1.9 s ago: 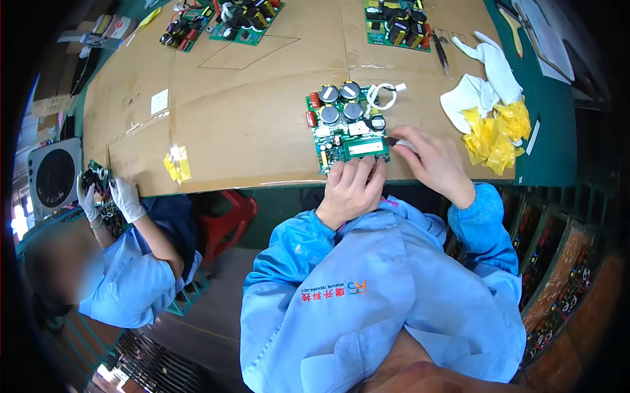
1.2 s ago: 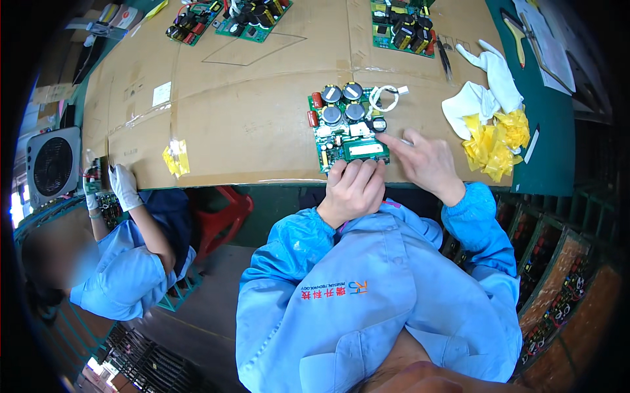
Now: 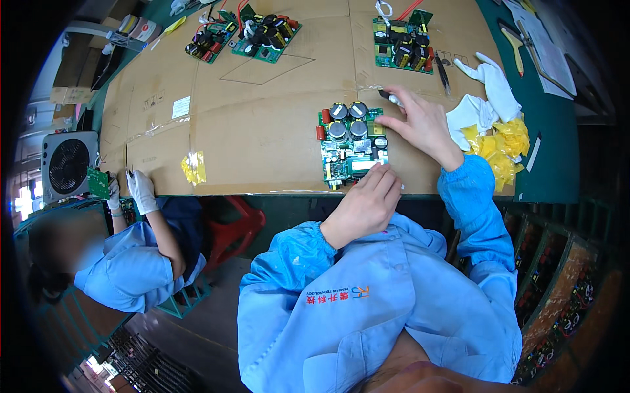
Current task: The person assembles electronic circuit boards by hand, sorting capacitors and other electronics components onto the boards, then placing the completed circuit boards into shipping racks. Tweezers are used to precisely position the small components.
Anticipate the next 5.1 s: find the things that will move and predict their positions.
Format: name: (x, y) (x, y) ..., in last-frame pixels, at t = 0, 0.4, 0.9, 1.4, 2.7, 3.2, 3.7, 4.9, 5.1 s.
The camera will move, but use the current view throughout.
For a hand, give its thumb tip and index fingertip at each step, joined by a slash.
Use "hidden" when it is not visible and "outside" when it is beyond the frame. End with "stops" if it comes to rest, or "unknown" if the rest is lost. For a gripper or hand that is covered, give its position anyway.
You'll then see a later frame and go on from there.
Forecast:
green circuit board with four round capacitors: (352, 145) (351, 144) (348, 150) (347, 151) (359, 143) (358, 147) (318, 107) (224, 116) (224, 116)
small white-handled knife: (391, 97) (411, 125) (399, 150) (390, 150) (492, 179) (473, 154) (475, 155) (460, 140) (483, 169)
left hand: (393, 197)/(398, 180) (385, 196)/(390, 184) (383, 201)/(386, 190) (382, 198)/(387, 191) (389, 207)/(395, 192) (371, 201)/(382, 180) (323, 135)/(313, 110) (354, 67)/(348, 55) (410, 48)/(403, 21)
right hand: (379, 119)/(388, 90) (408, 131)/(411, 115) (401, 155)/(391, 140) (397, 156)/(386, 141) (497, 187)/(496, 176) (475, 158)/(474, 142) (476, 160)/(474, 145) (460, 145)/(459, 124) (482, 170)/(485, 153)

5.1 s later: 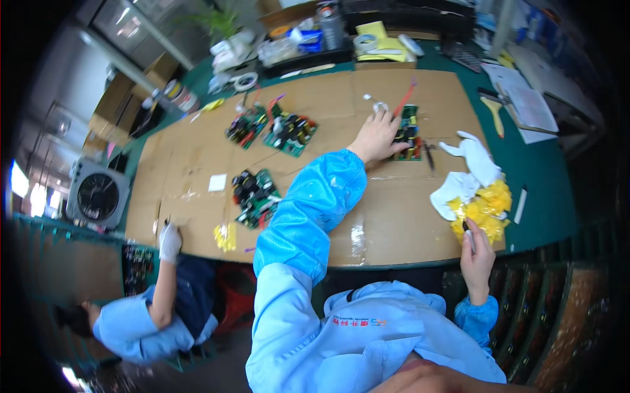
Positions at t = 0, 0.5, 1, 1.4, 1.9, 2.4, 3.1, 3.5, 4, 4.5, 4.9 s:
green circuit board with four round capacitors: (404, 135) (369, 183) (329, 202) (352, 224) (364, 231) (361, 224) (362, 228) (362, 229) (361, 226) (368, 231) (366, 230)
small white-handled knife: (469, 235) (460, 228) (412, 212) (418, 217) (402, 247) (402, 254) (398, 254) (402, 250) (406, 244) (411, 239) (392, 238)
long strip of yellow tape: hidden hidden hidden hidden (372, 242) (372, 242) (372, 242) (371, 243) (443, 194) hidden hidden
left hand: (405, 142)/(399, 118) (372, 218)/(376, 198) (341, 219)/(349, 208) (383, 252)/(387, 240) (386, 194)/(379, 192) (365, 259)/(366, 240) (374, 266)/(379, 251) (372, 265)/(382, 259) (379, 268)/(384, 256) (379, 216)/(376, 193) (381, 211)/(375, 198)
right hand: (468, 235)/(470, 221) (460, 229)/(461, 212) (411, 216)/(410, 196) (416, 220)/(414, 203) (402, 251)/(395, 241) (404, 259)/(394, 246) (404, 260)/(393, 247) (406, 258)/(389, 247) (472, 220)/(466, 202) (415, 241)/(412, 225) (401, 243)/(392, 234)

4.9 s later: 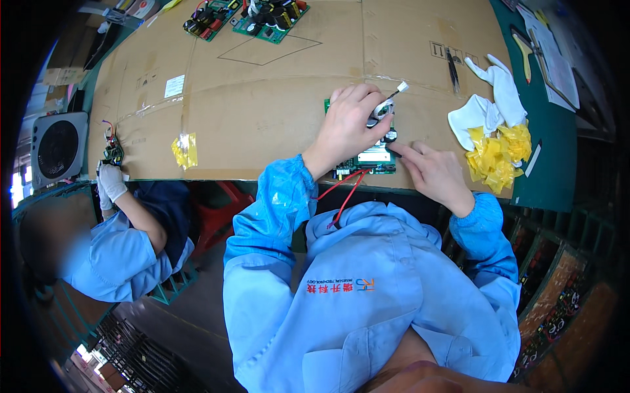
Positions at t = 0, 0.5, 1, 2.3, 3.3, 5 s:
green circuit board with four round capacitors: (367, 140) (367, 143) (362, 132) (366, 130) (386, 151) (234, 99)
small white-handled knife: (397, 153) (444, 144) (440, 144) (424, 137) (494, 148) (458, 134)
small square of yellow tape: hidden hidden (387, 119) (404, 122) hidden hidden
left hand: (388, 118)/(383, 101) (386, 119)/(386, 102) (381, 193)/(393, 165) (386, 190)/(393, 167) (379, 174)/(369, 164) (198, 27)/(212, 23)
right hand: (407, 162)/(396, 148) (450, 153)/(443, 134) (439, 147)/(439, 129) (438, 147)/(419, 127) (493, 149)/(497, 132) (456, 134)/(454, 119)

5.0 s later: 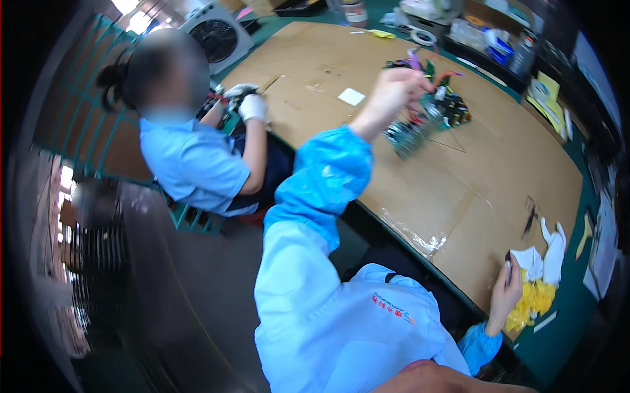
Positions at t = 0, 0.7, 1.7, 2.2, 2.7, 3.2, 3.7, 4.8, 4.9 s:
small white-handled knife: (509, 266) (510, 293) outside outside outside outside outside hidden hidden
left hand: (420, 85)/(428, 91) (464, 185)/(463, 183) (459, 358)/(458, 352) (441, 388)/(442, 386) outside outside outside unknown
right hand: (508, 265)/(512, 255) (502, 297)/(516, 292) outside outside outside outside outside outside outside

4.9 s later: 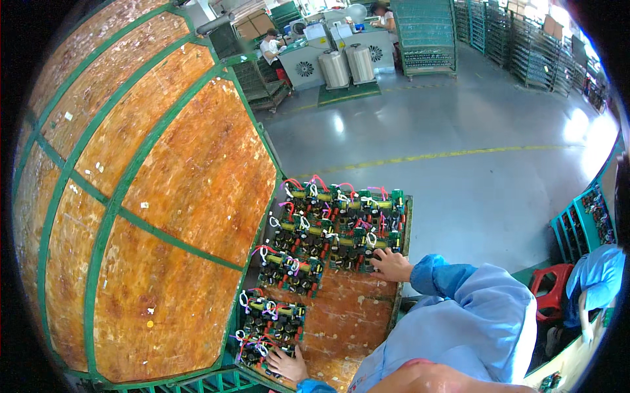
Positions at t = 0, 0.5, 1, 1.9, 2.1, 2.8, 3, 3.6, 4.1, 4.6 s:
long green circuit board with wires: (264, 353) (264, 353) (264, 353) (266, 349) (298, 361) outside outside outside hidden outside
long green circuit board with wires: (358, 252) (358, 252) (358, 252) (362, 249) (358, 250) (362, 255) (364, 277) outside outside outside
left hand: (295, 349)/(272, 348) (284, 362)/(270, 357) (279, 362)/(274, 360) (284, 359)/(275, 359) (314, 371)/(307, 369) outside outside outside unknown
right hand: (373, 275)/(373, 260) (374, 274)/(374, 260) (371, 276)/(369, 262) (379, 267)/(379, 254) (379, 267)/(379, 254) (370, 242)/(367, 240) (368, 248)/(365, 242) outside outside outside

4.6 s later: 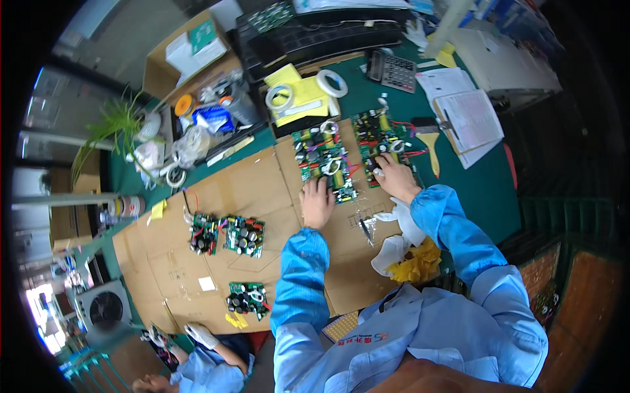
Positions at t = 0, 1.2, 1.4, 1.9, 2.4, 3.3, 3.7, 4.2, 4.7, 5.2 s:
small white-handled knife: (379, 173) (522, 327) (524, 316) (524, 314) (531, 312) (554, 304) (522, 246) (475, 193) (370, 170) (308, 173)
long green circuit board with wires: (323, 163) (333, 177) (333, 177) (333, 177) (333, 177) (333, 177) (333, 177) (333, 177) (333, 177) hidden
long green circuit board with wires: (543, 304) (543, 304) (544, 305) (545, 301) (545, 316) (475, 312) (277, 218) (261, 192) (249, 203) (249, 203)
long green circuit board with wires: hidden (531, 329) (529, 322) (527, 321) (527, 327) (526, 288) (482, 247) (441, 211) (353, 204) (298, 207)
green circuit board with capacitors and red wires: (243, 236) (243, 236) (243, 236) (243, 236) (243, 236) (243, 236) (243, 236) (243, 236) (242, 236) (202, 284)
left hand: (329, 191)/(325, 180) (533, 293)/(540, 291) (532, 299)/(539, 296) (533, 296)/(538, 292) (526, 306)/(527, 306) (437, 289)/(441, 280) (295, 214)/(292, 207) (295, 203)/(282, 190) (274, 229)/(250, 223) (222, 282)/(205, 278)
right hand: (378, 175)/(381, 159) (520, 328)/(528, 326) (524, 316)/(530, 316) (522, 314)/(528, 315) (524, 317)/(526, 318) (552, 303)/(547, 294) (516, 248)/(505, 240) (464, 200)/(456, 195) (361, 187)/(356, 182) (300, 185)/(298, 182)

